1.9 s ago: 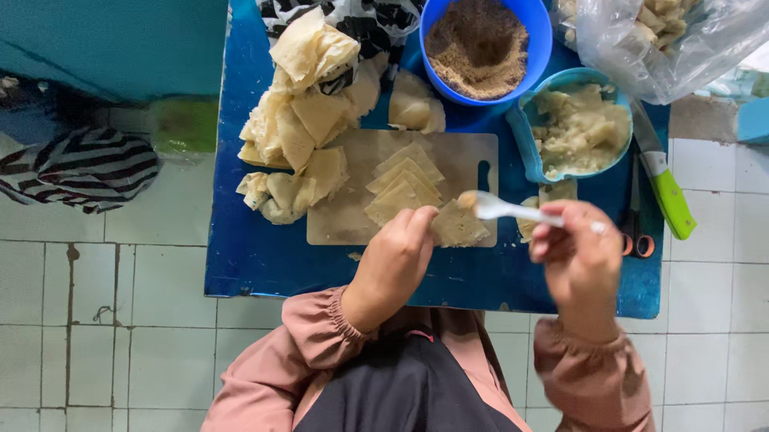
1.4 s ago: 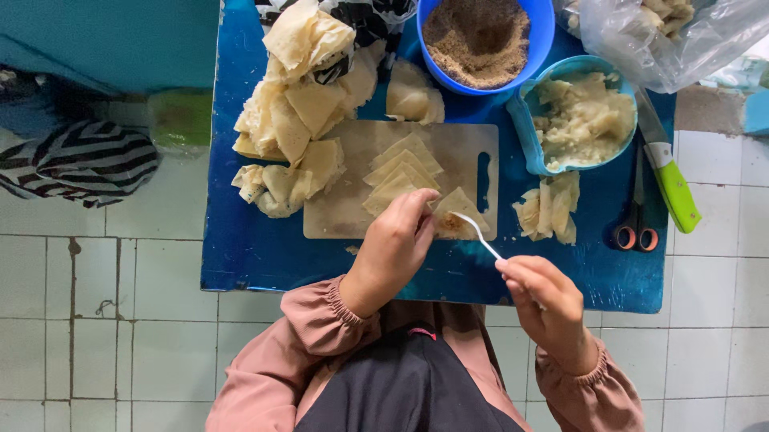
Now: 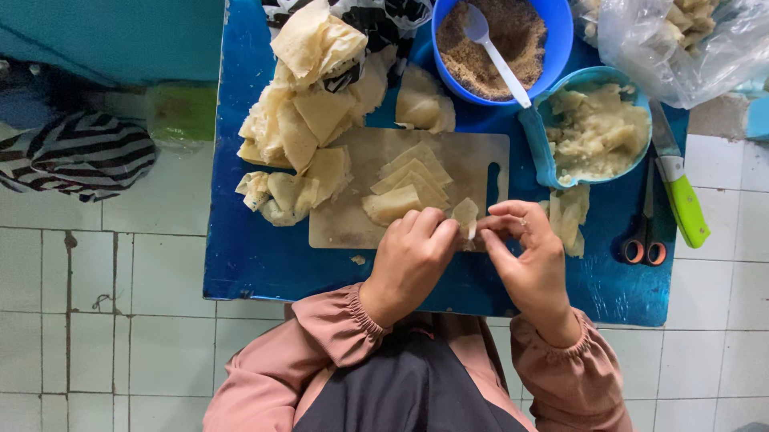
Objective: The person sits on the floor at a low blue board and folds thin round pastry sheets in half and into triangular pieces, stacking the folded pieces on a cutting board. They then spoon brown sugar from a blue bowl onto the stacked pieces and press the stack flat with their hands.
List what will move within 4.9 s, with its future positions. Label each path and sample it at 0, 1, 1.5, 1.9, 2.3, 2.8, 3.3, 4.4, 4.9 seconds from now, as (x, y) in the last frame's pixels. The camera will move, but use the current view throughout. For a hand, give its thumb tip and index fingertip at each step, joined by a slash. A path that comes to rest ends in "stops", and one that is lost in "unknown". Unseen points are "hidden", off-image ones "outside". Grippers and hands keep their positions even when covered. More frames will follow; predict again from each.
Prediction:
thin pastry wrapper: (465, 220) (462, 217) (463, 214) (464, 214) (465, 214) (467, 203) (463, 196) hidden hidden
thin pastry wrapper: (392, 204) (392, 204) (392, 204) (392, 204) (392, 204) (392, 204) hidden (405, 192) (420, 201)
left hand: (455, 240)/(454, 226) (448, 240)/(451, 229) (444, 231)/(443, 227) (449, 218)/(454, 203) (454, 222)/(463, 206) (450, 223)/(456, 206) (425, 219)/(439, 173) (404, 169)/(388, 168) (395, 173)/(385, 170)
right hand: (485, 232)/(494, 212) (472, 228)/(478, 225) (469, 226)/(475, 219) (469, 226)/(471, 218) (473, 225)/(475, 211) (474, 217)/(474, 203) (473, 214)/(476, 187) (436, 230)/(419, 208) (455, 237)/(444, 220)

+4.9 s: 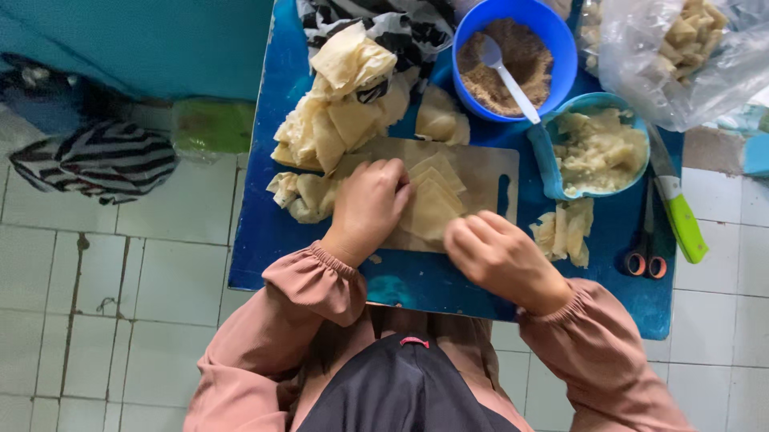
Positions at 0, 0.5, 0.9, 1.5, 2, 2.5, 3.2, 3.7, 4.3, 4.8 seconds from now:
white plastic spoon: (508, 78) (508, 78) (519, 69) (529, 59) (566, 150) (499, 257) (553, 139) (532, 82) stops
thin pastry wrapper: (433, 212) (473, 235) (482, 235) (475, 237) (469, 235) (466, 237) (472, 237) (472, 237) (466, 236) (464, 232)
left hand: (410, 187)/(400, 184) (446, 240)/(433, 234) (459, 243)/(461, 238) (455, 250)/(462, 228) (442, 246)/(450, 216) (445, 241)/(444, 205) (458, 245)/(461, 220) (460, 252)/(456, 242) (459, 253)/(457, 235) (457, 254)/(458, 243)
right hand: (464, 249)/(455, 232) (538, 185)/(543, 169) (540, 91)/(545, 86) (563, 49)/(542, 54) (626, 164)/(598, 155) (532, 287)/(519, 268) (592, 157)/(587, 155) (538, 170)/(547, 172) (490, 237)/(489, 229) (480, 255)/(472, 237)

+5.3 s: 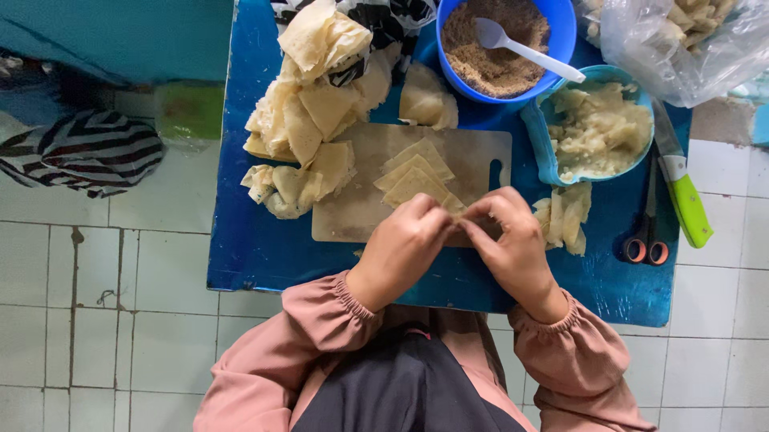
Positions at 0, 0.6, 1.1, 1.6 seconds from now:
left hand: (450, 229)/(445, 222) (448, 219)/(437, 212) (444, 237)/(448, 227) (449, 226)/(458, 202)

